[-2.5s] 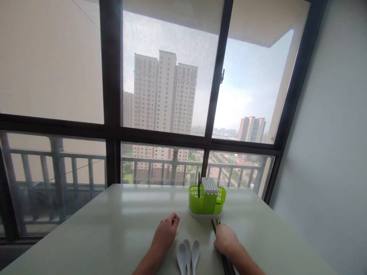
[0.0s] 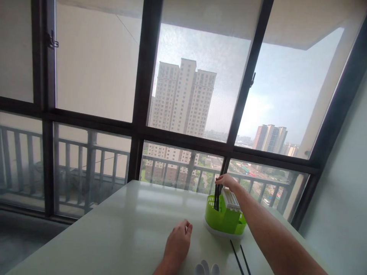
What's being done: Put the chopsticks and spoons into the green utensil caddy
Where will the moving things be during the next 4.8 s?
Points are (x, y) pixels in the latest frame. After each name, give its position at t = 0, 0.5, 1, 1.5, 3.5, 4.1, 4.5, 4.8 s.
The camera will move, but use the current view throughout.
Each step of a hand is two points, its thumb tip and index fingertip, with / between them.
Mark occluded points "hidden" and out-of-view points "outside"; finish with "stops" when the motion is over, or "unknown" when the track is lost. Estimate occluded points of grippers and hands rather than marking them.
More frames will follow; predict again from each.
pair of black chopsticks: (241, 260) (241, 260) (241, 260) (241, 260) (243, 255) (236, 261) (226, 218) (220, 183)
right hand: (214, 183)/(217, 182) (214, 182)/(218, 181) (214, 185)/(217, 183) (216, 181)/(215, 179) (247, 259)/(245, 257) (244, 266)/(243, 267) (233, 199)/(234, 203) (223, 168)/(223, 171)

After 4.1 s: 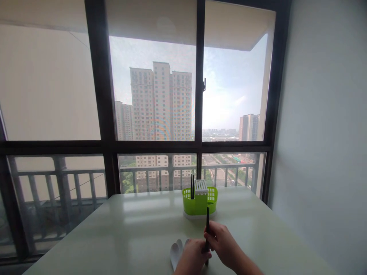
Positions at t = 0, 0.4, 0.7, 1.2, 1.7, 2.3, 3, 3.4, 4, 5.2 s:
pair of black chopsticks: (208, 236) (195, 204) (191, 178) (195, 188) (195, 190) (195, 189) (195, 189) (195, 188) (193, 189) hidden
white spoon: (188, 249) (188, 249) (188, 249) (188, 249) (188, 249) (188, 249) (188, 249) (188, 249) (188, 249) (186, 191)
left hand: (207, 257)/(211, 257) (195, 221)/(196, 220) (164, 214)/(166, 216) (166, 221)/(167, 224) (165, 221)/(167, 223) (165, 220)/(167, 224) (166, 220)/(167, 225) (166, 220)/(167, 225) (170, 222)/(171, 225) (180, 245)/(180, 243)
right hand: (208, 235)/(207, 237) (192, 187)/(195, 190) (190, 164)/(192, 167) (187, 180)/(190, 181) (189, 182)/(191, 182) (188, 177)/(186, 179) (198, 179)/(187, 176) (199, 178)/(190, 173) (196, 254)/(197, 256) (185, 189)/(188, 186)

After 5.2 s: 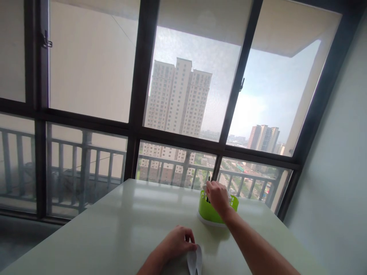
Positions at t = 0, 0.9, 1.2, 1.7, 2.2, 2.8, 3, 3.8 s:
white spoon: (199, 259) (201, 260) (201, 257) (219, 198) (204, 194) (203, 196) (206, 198) (206, 198)
white spoon: (192, 261) (192, 261) (192, 261) (192, 261) (192, 261) (192, 261) (192, 261) (190, 248)
left hand: (195, 248)/(194, 245) (195, 248)/(193, 248) (192, 253)/(195, 250) (194, 248)/(194, 248) (194, 247)/(193, 249) (193, 248)/(193, 249) (191, 229)/(191, 241) (181, 216)/(182, 227)
right hand: (206, 189)/(208, 187) (204, 257)/(202, 249) (202, 251)/(197, 243) (227, 185)/(223, 184) (205, 190)/(204, 189) (205, 197)/(204, 192) (204, 217)/(202, 218) (192, 240)/(187, 239)

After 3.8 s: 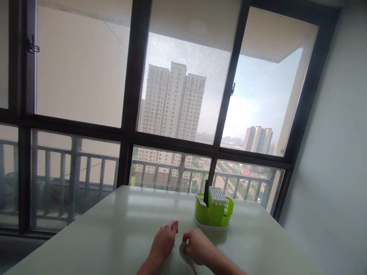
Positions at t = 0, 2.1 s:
white spoon: (186, 254) (201, 196)
right hand: (188, 246)/(183, 246) (208, 240)/(207, 236)

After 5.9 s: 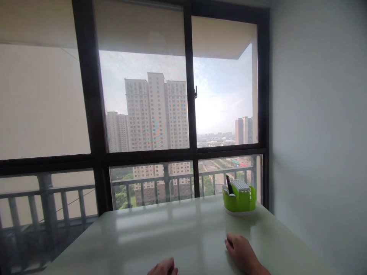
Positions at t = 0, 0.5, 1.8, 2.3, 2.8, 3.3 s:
green utensil caddy: (240, 199) (240, 199) (240, 199) (192, 240) stops
bunch of white spoons: (226, 189) (226, 189) (226, 189) (226, 189) (170, 223) (170, 225)
right hand: (227, 241)/(230, 247) (244, 188)/(247, 182) (213, 221)/(213, 209) (214, 219)/(206, 219) (214, 218)/(207, 215) (212, 217)/(206, 215)

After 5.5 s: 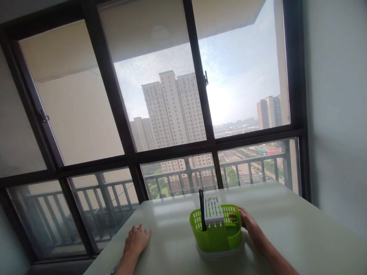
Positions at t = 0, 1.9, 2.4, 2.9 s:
bunch of white spoons: (116, 267) (138, 239) stops
bunch of black chopsticks: (202, 210) hidden (161, 222) (155, 232)

